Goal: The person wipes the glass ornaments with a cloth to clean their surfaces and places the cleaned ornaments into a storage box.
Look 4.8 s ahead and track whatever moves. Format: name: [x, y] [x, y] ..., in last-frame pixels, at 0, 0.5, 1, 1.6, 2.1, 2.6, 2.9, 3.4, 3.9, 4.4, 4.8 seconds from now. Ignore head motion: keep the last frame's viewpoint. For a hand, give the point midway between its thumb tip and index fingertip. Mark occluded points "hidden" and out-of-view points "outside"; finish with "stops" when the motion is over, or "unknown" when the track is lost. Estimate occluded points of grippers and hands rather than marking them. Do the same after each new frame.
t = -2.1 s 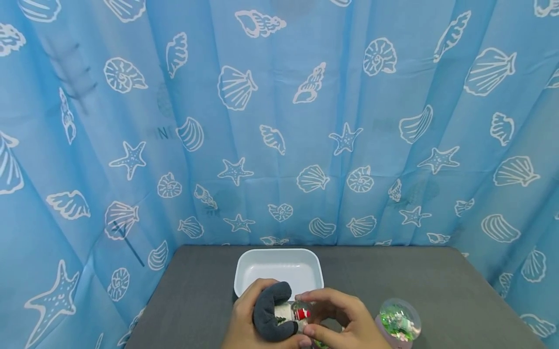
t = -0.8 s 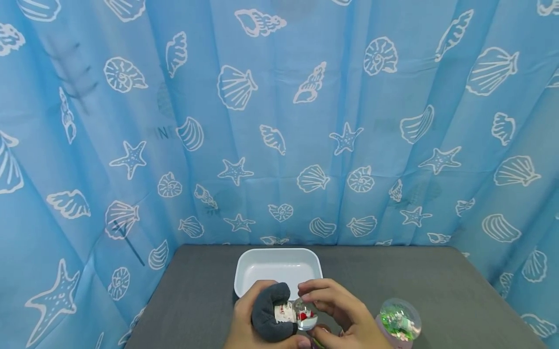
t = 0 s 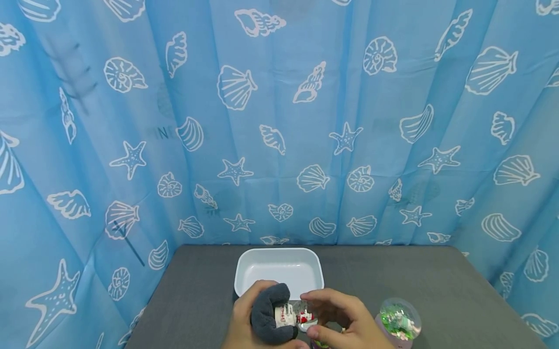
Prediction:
dark gray cloth: [266, 313] [265, 312] [266, 310] [265, 309] [264, 308] [263, 308] [246, 301] [227, 296] [217, 298] stops
small snow globe with white base: [295, 315] [293, 315] [294, 313] [293, 314] [289, 316] [294, 315] [304, 305] [288, 301] [270, 298] [262, 285] [256, 282]
left hand: [298, 313] [297, 310] [298, 309] [294, 305] [294, 306] [287, 303] [271, 292] [250, 281] [241, 282] stops
right hand: [315, 309] [315, 313] [314, 319] [312, 320] [311, 320] [319, 317] [328, 307] [309, 298] [289, 290] [273, 281] [266, 281]

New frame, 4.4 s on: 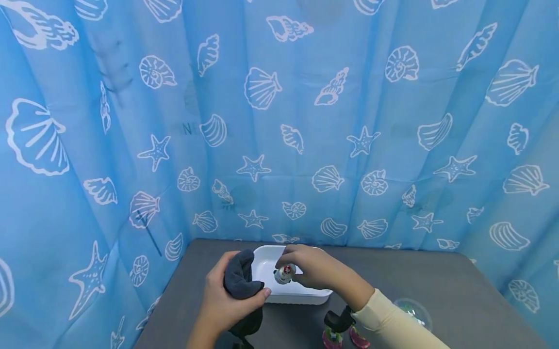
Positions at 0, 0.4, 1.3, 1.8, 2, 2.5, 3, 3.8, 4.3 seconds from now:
dark gray cloth: [241, 283] [238, 282] [236, 283] [237, 281] [237, 281] [234, 280] [240, 282] [262, 289] [261, 289]
small snow globe with white base: [285, 273] [277, 272] [272, 272] [268, 273] [267, 273] [266, 271] [264, 272] hidden hidden
left hand: [263, 270] [260, 269] [258, 269] [258, 268] [258, 267] [256, 266] [263, 269] [284, 279] [284, 279]
right hand: [289, 275] [281, 275] [277, 274] [274, 275] [273, 276] [270, 274] [281, 267] [315, 297] [326, 314]

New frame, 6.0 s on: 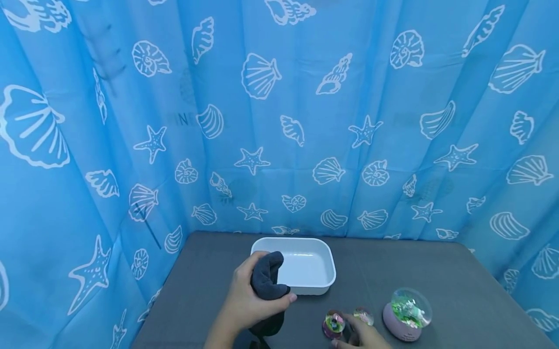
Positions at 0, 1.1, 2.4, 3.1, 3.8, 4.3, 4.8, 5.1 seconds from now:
dark gray cloth: [266, 284] [271, 285] [275, 287] [274, 287] [278, 292] stops
small snow globe with pink base: [334, 325] [331, 333] [324, 307] [309, 286] stops
left hand: [290, 274] [294, 276] [298, 277] [298, 278] [304, 284] stops
right hand: [343, 330] [332, 339] [331, 310] [320, 288] [314, 290] [321, 292] [323, 289] [321, 286]

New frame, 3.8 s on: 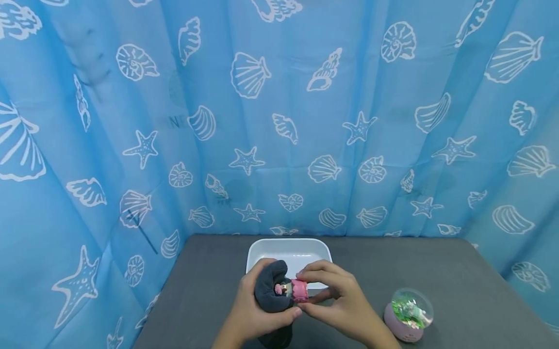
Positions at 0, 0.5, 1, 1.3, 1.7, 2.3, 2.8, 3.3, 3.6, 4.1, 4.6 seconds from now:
dark gray cloth: [270, 294] [272, 297] [271, 298] [270, 296] [273, 297] [279, 298] [286, 298] stops
small snow globe with pink base: [292, 290] [296, 291] [294, 292] [293, 292] [296, 291] [298, 290] [306, 282] stops
right hand: [306, 291] [313, 293] [315, 289] [313, 286] [316, 284] [319, 280] [326, 274] [325, 280] [323, 283] [323, 283] [321, 279]

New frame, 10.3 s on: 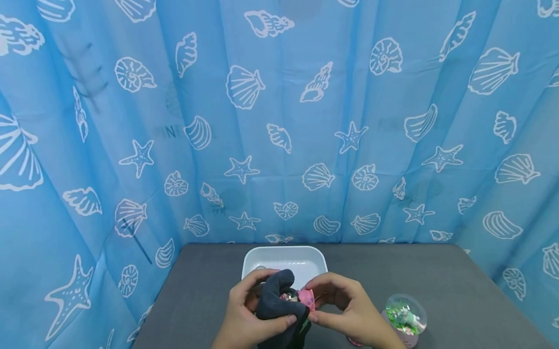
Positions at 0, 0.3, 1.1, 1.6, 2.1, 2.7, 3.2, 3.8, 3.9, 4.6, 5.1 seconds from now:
small snow globe with pink base: [300, 298] [300, 297] [302, 299] [305, 296] [307, 296] [314, 290] [322, 280] [320, 283] [320, 283] [323, 284] [325, 288]
right hand: [316, 298] [315, 297] [317, 301] [319, 301] [320, 294] [328, 277] [333, 263] [325, 277] [326, 279] [323, 275] [321, 281]

